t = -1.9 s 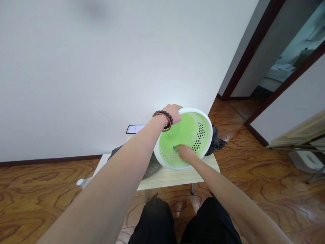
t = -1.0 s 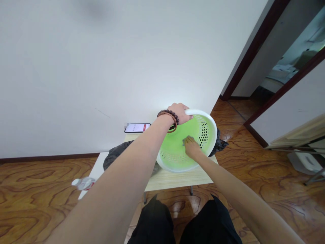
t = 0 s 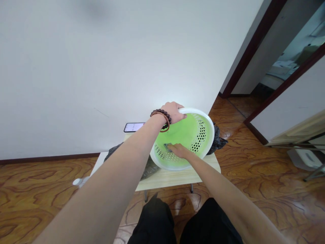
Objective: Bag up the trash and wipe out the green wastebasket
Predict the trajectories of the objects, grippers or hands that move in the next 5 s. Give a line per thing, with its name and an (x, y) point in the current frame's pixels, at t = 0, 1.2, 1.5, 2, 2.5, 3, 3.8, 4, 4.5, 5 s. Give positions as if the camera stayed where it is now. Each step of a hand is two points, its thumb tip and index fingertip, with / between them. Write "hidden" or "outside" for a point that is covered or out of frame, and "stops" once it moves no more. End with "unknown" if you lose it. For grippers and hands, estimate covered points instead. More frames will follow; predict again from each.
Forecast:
small gray wiping cloth: (168, 146) (181, 141) (166, 145) (169, 146) (182, 141) (174, 145) (180, 143) (175, 143) (175, 145) (172, 144)
left hand: (188, 117)/(185, 114) (188, 118)/(186, 113) (185, 118)/(185, 113) (185, 118)/(184, 112) (186, 118)/(185, 113) (185, 118)/(185, 113) (177, 118)/(188, 107) (174, 122)/(184, 113) (184, 118)/(174, 105) (179, 118)/(188, 115)
right hand: (168, 148)/(167, 150) (179, 146)/(177, 142) (169, 149)/(166, 143) (171, 149)/(167, 145) (182, 146)/(180, 141) (175, 150)/(173, 145) (178, 148)/(178, 142) (174, 148)/(174, 142) (173, 149)/(172, 144) (172, 148)/(170, 143)

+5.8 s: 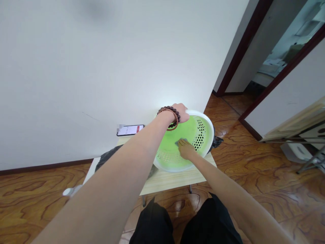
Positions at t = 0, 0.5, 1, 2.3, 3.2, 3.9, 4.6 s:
small gray wiping cloth: (180, 142) (181, 142) (180, 142) (170, 147) (169, 145) (172, 144) (166, 146)
left hand: (185, 119)/(186, 117) (184, 120)/(186, 117) (185, 121)/(185, 118) (189, 117)/(180, 111) (186, 115)/(178, 111) stops
right hand: (179, 149)/(177, 143) (182, 150)/(179, 142) (180, 149)/(178, 142) (169, 152)/(167, 146) (168, 151)/(167, 145) (170, 148)/(170, 143) (166, 151)/(165, 146)

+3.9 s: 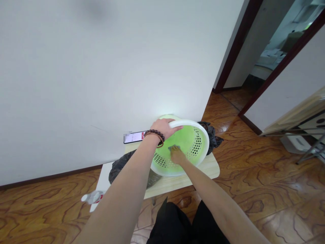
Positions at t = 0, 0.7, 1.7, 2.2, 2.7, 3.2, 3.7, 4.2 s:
small gray wiping cloth: (173, 148) (168, 152) (172, 149) (175, 148) (176, 148) (181, 146) (172, 149) (177, 147)
left hand: (183, 127)/(176, 123) (182, 127)/(176, 123) (182, 128)/(176, 124) (183, 128)/(176, 124) (183, 128)/(176, 125) (182, 127)/(176, 123) (182, 127)/(175, 124) (161, 136)/(166, 116)
right hand: (172, 153)/(171, 147) (168, 156)/(167, 151) (170, 153)/(170, 149) (172, 155)/(173, 148) (174, 154)/(174, 148) (181, 152)/(180, 145) (173, 156)/(171, 149) (178, 154)/(176, 147)

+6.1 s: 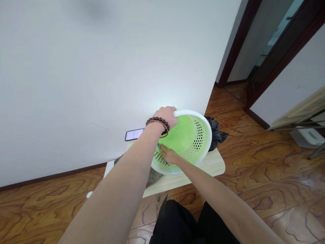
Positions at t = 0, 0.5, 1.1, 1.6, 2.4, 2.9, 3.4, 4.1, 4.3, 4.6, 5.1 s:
small gray wiping cloth: (159, 146) (162, 148) (171, 146) (167, 148) (163, 147) (161, 146) (167, 145) (176, 144) (174, 144) (171, 146) (167, 148)
right hand: (163, 153)/(160, 148) (164, 154)/(162, 149) (174, 151)/(172, 145) (171, 153)/(169, 149) (163, 153)/(160, 150) (166, 154)/(164, 150) unknown

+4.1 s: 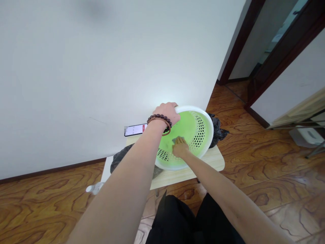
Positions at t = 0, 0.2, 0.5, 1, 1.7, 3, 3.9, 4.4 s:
small gray wiping cloth: (176, 140) (174, 141) (172, 142) (168, 144) (167, 144) (182, 141) (181, 138) (180, 139)
left hand: (175, 116)/(178, 109) (175, 117)/(177, 108) (174, 116)/(178, 110) (174, 116)/(178, 110) (174, 116)/(178, 110) (176, 111)/(175, 92) (183, 116)/(180, 114) (182, 116)/(180, 115)

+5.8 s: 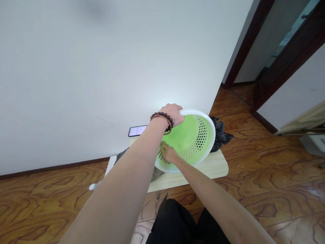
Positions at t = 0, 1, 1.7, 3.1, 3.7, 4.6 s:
small gray wiping cloth: (162, 144) (164, 144) (166, 146) (177, 143) (173, 146) (165, 146)
right hand: (165, 149)/(162, 144) (167, 150)/(165, 145) (166, 150)/(164, 146) (175, 151)/(175, 144) (174, 152)/(172, 146) (169, 151)/(166, 145)

